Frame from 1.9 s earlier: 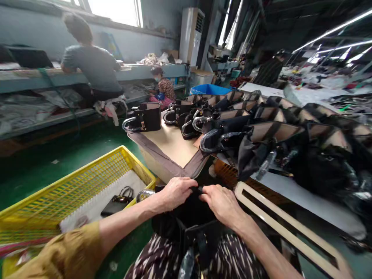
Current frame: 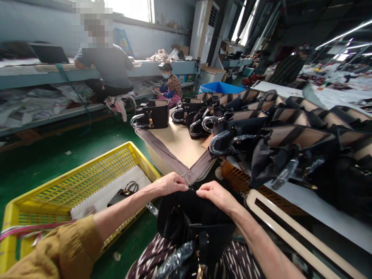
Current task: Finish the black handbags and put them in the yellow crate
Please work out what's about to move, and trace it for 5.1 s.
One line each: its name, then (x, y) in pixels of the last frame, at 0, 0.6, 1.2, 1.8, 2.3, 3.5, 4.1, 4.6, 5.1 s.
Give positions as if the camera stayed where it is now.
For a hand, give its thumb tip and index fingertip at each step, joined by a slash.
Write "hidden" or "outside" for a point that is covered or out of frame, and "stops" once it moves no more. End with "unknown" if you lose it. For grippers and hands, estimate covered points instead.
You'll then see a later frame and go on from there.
black handbag with plastic-wrapped handles: (192, 226) (193, 232) (193, 231) (193, 232) (196, 233) (180, 229) (205, 222) (200, 227) (198, 229)
left hand: (187, 189)/(182, 194) (188, 195)/(181, 201) (179, 184)/(179, 194) (177, 196)/(176, 200) (197, 209)/(190, 209) (202, 188)/(196, 192) unknown
right hand: (198, 194)/(200, 202) (199, 201)/(202, 207) (202, 203)/(207, 212) (200, 203)/(201, 210) (210, 191)/(209, 201) (211, 188)/(210, 188) (211, 183)/(207, 183) (207, 188)/(205, 188) (201, 190)/(203, 194)

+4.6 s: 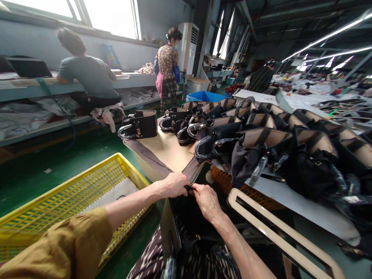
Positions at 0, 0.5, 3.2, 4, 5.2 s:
black handbag with plastic-wrapped handles: (187, 231) (185, 234) (167, 246) (188, 239) (193, 261)
left hand: (186, 197)/(186, 191) (177, 202)/(175, 198) (170, 200)/(178, 198) (169, 199)/(180, 202) (178, 207)/(200, 204)

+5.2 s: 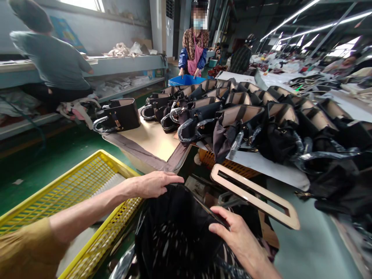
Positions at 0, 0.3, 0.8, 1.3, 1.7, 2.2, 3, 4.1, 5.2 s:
black handbag with plastic-wrapped handles: (180, 231) (186, 235) (181, 233) (185, 235) (182, 235) (188, 232) (188, 231) (191, 234) (189, 234)
left hand: (164, 189)/(185, 183) (179, 196)/(184, 197) (178, 201)/(193, 204) (181, 206)/(204, 206) (177, 210)/(178, 209) (184, 194)/(182, 194) (183, 200)/(195, 195) (190, 194)/(188, 196) (191, 194)/(190, 196)
right hand: (213, 225)/(208, 214) (212, 227)/(207, 215) (211, 218)/(208, 211) (210, 217)/(206, 209) (212, 214)/(207, 208) (213, 214)/(209, 208) (212, 214)/(209, 209) (213, 210)/(210, 210) (206, 204)/(204, 204)

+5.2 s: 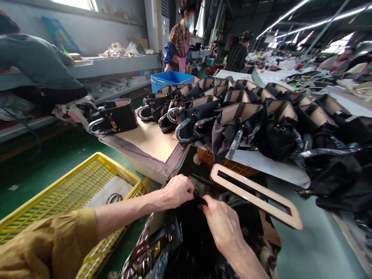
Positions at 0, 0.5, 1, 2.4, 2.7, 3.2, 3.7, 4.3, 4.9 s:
black handbag with plastic-wrapped handles: (189, 239) (185, 231) (179, 232) (177, 236) (177, 237) (177, 236) (176, 238) (176, 232) (176, 228)
left hand: (190, 196)/(189, 198) (170, 201)/(180, 188) (172, 198)/(177, 193) (172, 196)/(173, 199) (172, 196)/(175, 200) (174, 197)/(172, 201) (175, 197)/(174, 200) (162, 202)/(172, 188) (168, 191)/(167, 194)
right hand: (206, 206)/(204, 206) (206, 204)/(208, 211) (205, 203)/(204, 207) (194, 201)/(194, 204) (195, 199)/(193, 202) (189, 195)/(189, 201) (182, 197)/(182, 198) (177, 194)/(178, 199) (181, 191)/(185, 198)

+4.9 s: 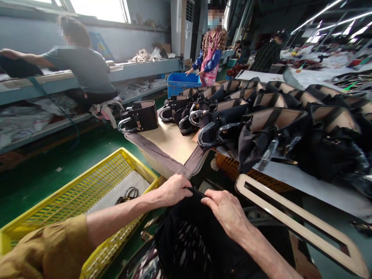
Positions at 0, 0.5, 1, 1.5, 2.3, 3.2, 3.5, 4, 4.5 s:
black handbag with plastic-wrapped handles: (198, 236) (196, 238) (196, 239) (200, 236) (189, 226) (189, 226) (190, 226) (192, 227) (193, 228)
left hand: (190, 195)/(189, 198) (192, 196)/(189, 200) (193, 195)/(191, 201) (182, 226)/(185, 200) (175, 201)/(182, 194) (174, 193)/(178, 186) (175, 193)/(179, 189) (173, 195)/(179, 200) (177, 196)/(184, 192)
right hand: (204, 198)/(207, 206) (203, 201)/(203, 200) (200, 197)/(199, 199) (194, 191)/(193, 195) (204, 203)/(215, 210) (206, 200)/(215, 215) (206, 201)/(214, 216) (206, 200)/(212, 214) (206, 201)/(211, 214)

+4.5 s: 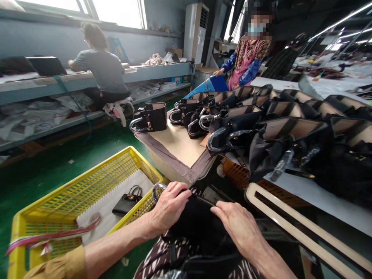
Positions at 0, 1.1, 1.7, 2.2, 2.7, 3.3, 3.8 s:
left hand: (186, 198)/(193, 195) (186, 215)/(192, 212) (191, 210)/(192, 213) (185, 194)/(188, 190) (189, 197)/(192, 192) (188, 197)/(190, 197) (188, 196)/(191, 200)

